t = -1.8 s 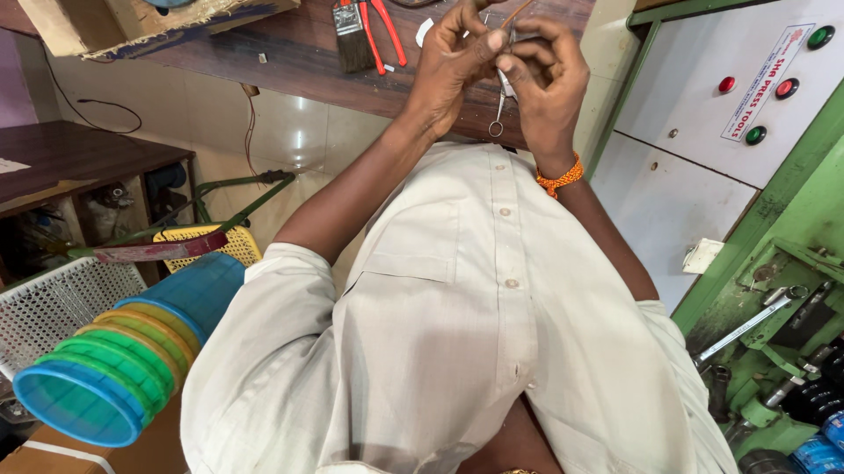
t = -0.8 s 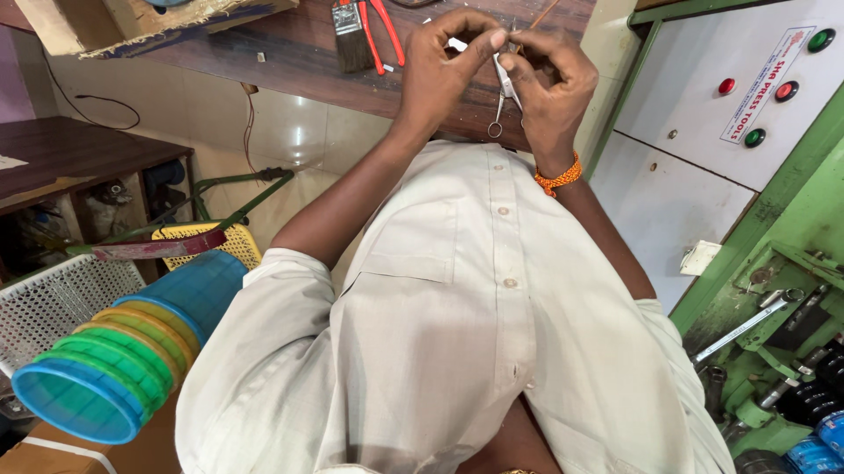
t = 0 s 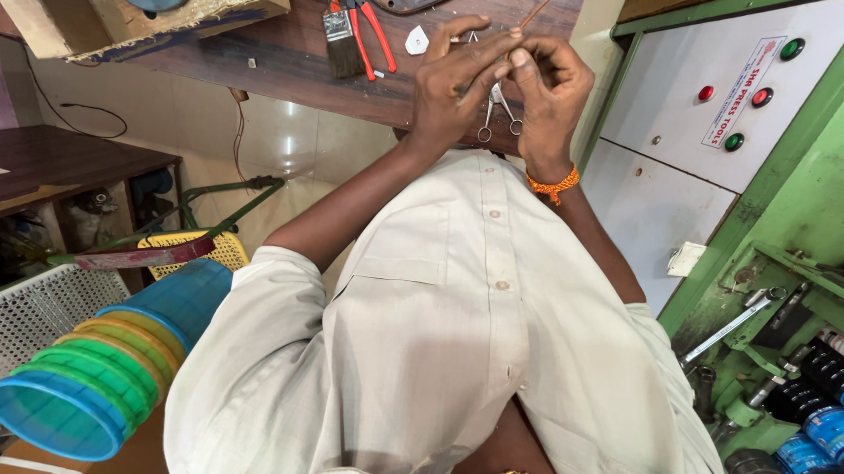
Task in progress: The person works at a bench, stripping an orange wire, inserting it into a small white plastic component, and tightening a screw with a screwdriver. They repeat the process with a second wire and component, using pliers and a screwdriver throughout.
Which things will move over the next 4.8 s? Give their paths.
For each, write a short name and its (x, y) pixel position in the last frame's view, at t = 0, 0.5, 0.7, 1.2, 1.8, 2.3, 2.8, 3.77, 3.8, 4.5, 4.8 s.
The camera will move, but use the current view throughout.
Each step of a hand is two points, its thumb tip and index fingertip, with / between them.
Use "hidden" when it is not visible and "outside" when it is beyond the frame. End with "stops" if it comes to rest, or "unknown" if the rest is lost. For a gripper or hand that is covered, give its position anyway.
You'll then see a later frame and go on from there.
orange wire: (530, 16) (537, 7) (527, 15) (530, 5) (525, 19) (530, 10) (532, 10) (539, 21) (539, 22) (564, 57) (565, 77)
left hand: (505, 67)/(512, 32) (506, 53)/(514, 26) (498, 45)/(507, 26) (497, 55)/(503, 22) (488, 48)/(488, 51) (496, 51)/(497, 19) (507, 56)/(512, 35) (478, 40)/(486, 41) (478, 40)/(486, 41) (498, 101)/(506, 63) (501, 128)/(505, 116)
right hand: (516, 55)/(516, 50) (514, 55)/(510, 43) (514, 49)/(540, 39) (510, 50)/(547, 14) (493, 60)/(498, 47) (511, 54)/(511, 46) (512, 54)/(518, 53) (493, 56)/(499, 47) (492, 56)/(498, 47) (528, 104)/(529, 104) (512, 134)/(521, 139)

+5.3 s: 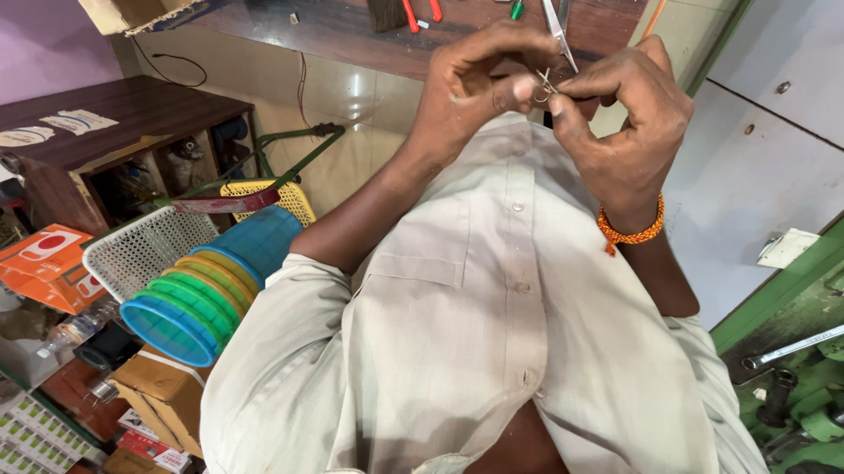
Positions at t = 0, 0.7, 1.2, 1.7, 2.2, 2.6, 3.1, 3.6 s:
orange wire: (654, 18) (630, 18) (613, 9) (603, 11) (589, 17) (614, 7) outside (624, 10)
left hand: (530, 89)/(550, 47) (528, 92)/(545, 99) (531, 82)/(549, 50) (533, 65)/(542, 62) (525, 62)/(544, 68) (510, 49)/(539, 64) (525, 64)/(529, 61) (537, 58)/(546, 57)
right hand: (559, 95)/(572, 97) (561, 109)/(577, 107) (573, 84)/(578, 89) (572, 76)/(572, 83) (577, 76)/(573, 86) (553, 84)/(570, 86) (537, 79)/(561, 67) (564, 76)/(578, 73)

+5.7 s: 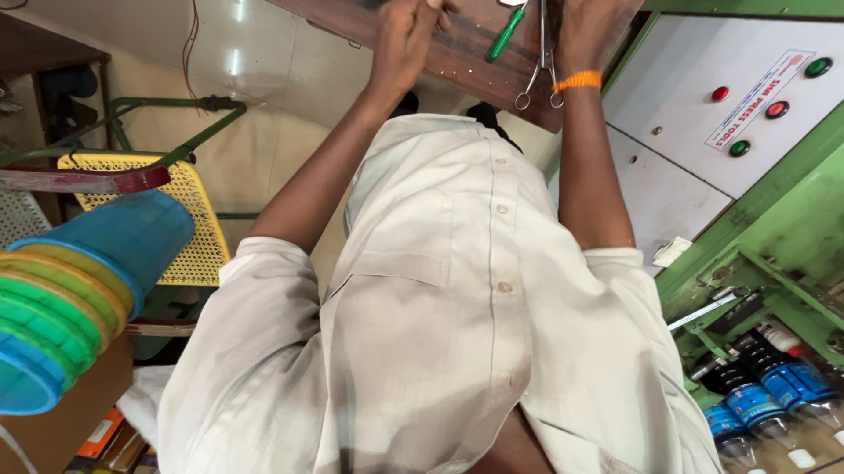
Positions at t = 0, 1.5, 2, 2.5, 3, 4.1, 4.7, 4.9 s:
green-handled screwdriver: (512, 24) (512, 24) (512, 24) (512, 24) (512, 24) (512, 24) (485, 38) (517, 25)
small red plug insert with metal pins: hidden hidden hidden (512, 5) (499, 4) (492, 10) (436, 24) (439, 17)
white plastic plug cover: (512, 3) outside outside (479, 5) stops

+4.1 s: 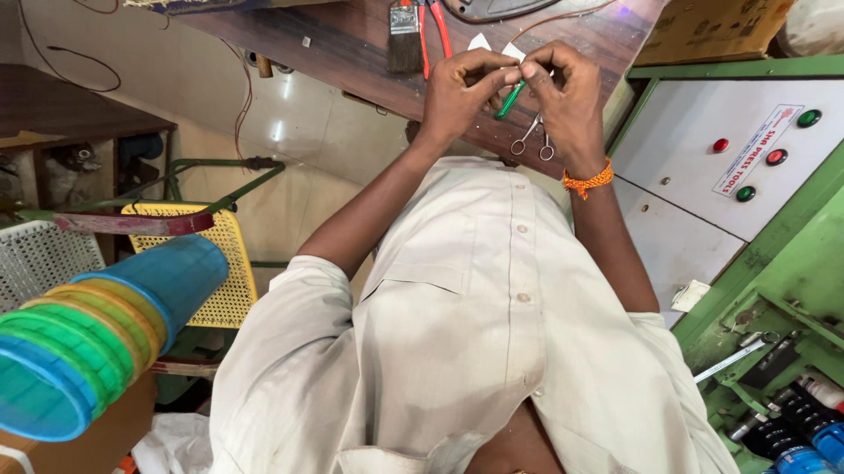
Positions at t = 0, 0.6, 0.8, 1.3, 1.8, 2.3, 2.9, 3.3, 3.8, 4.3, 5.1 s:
green-handled screwdriver: (513, 93) (512, 98) (540, 86) (560, 123) (571, 134) (576, 141) (590, 142) (591, 139) (585, 144) (620, 124) (620, 111)
small red plug insert with metal pins: (520, 71) (468, 86) (470, 81) (496, 103) (511, 109) (515, 111) (523, 108) (524, 100) (522, 105) (527, 90) (523, 83)
left hand: (513, 72)/(516, 66) (460, 74)/(474, 66) (461, 74)/(474, 64) (492, 93)/(503, 90) (507, 97)/(523, 96) (515, 106)/(527, 103) (519, 99)/(535, 101) (521, 96)/(537, 93) (521, 101)/(532, 99) (523, 89)/(537, 85) (519, 82)/(534, 75)
right hand: (523, 61)/(526, 71) (506, 101)/(519, 85) (534, 87)/(547, 63) (553, 135)/(554, 116) (548, 145)/(562, 126) (575, 131)/(569, 157) (588, 132)/(568, 135) (586, 132)/(572, 131) (578, 137)/(576, 162) (582, 129)/(596, 128) (576, 125)/(611, 114)

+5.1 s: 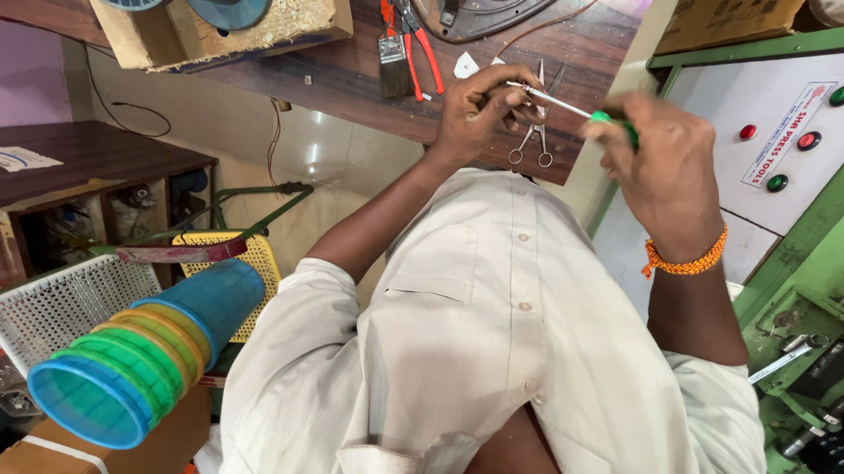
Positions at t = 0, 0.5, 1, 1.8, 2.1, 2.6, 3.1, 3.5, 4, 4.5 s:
green-handled screwdriver: (593, 118) (599, 118) (593, 109) (574, 114) (571, 116) (555, 119) (568, 117) (564, 119) (566, 112) (551, 99)
small red plug insert with metal pins: (522, 92) (524, 92) (518, 84) (528, 69) (528, 72) (522, 79) (524, 88) (515, 82) (515, 79) (502, 69)
left hand: (517, 92)/(534, 83) (517, 92)/(534, 83) (514, 80)/(531, 69) (517, 59)/(539, 46) (518, 62)/(539, 52) (517, 71)/(536, 63) (516, 78)/(532, 70) (505, 74)/(524, 64) (506, 71)/(525, 60) (493, 63)/(508, 52)
right hand: (573, 130)/(611, 115) (579, 127)/(621, 123) (581, 126)/(613, 101) (580, 124)/(596, 104) (578, 124)/(591, 103) (574, 117)/(595, 136) (573, 118)/(604, 118) (570, 118)/(599, 120) (567, 114)/(608, 110) (565, 102)/(591, 108)

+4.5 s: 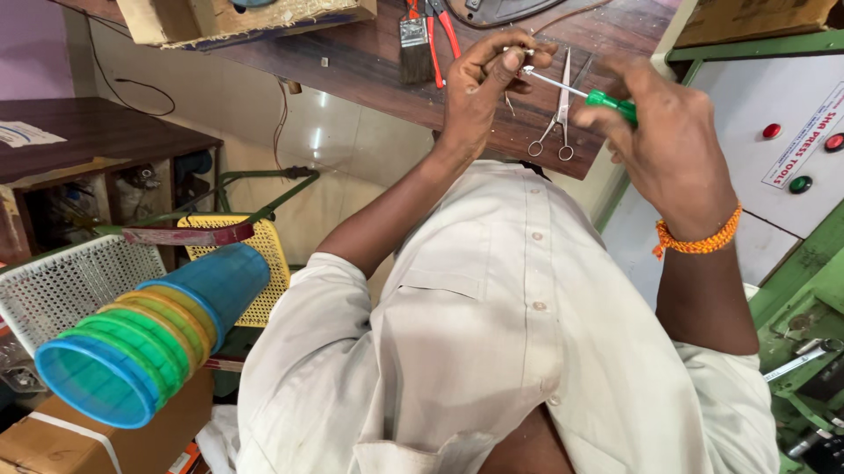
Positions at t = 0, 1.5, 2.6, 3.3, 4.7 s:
orange wire: (562, 17) (562, 17) (530, 39) (570, 62) (534, 87)
green-handled screwdriver: (591, 97) (586, 100) (505, 92) stops
small red plug insert with metal pins: (524, 61) (475, 63) (445, 69) (535, 91) (497, 82)
left hand: (515, 55)/(530, 43) (471, 47)/(477, 52) (426, 63)/(445, 60) (531, 93)/(535, 71) (446, 46)/(497, 25)
right hand: (589, 98)/(615, 105) (596, 96)/(605, 92) (537, 51)/(548, 37) (540, 90)/(568, 7) (511, 81)/(523, 75)

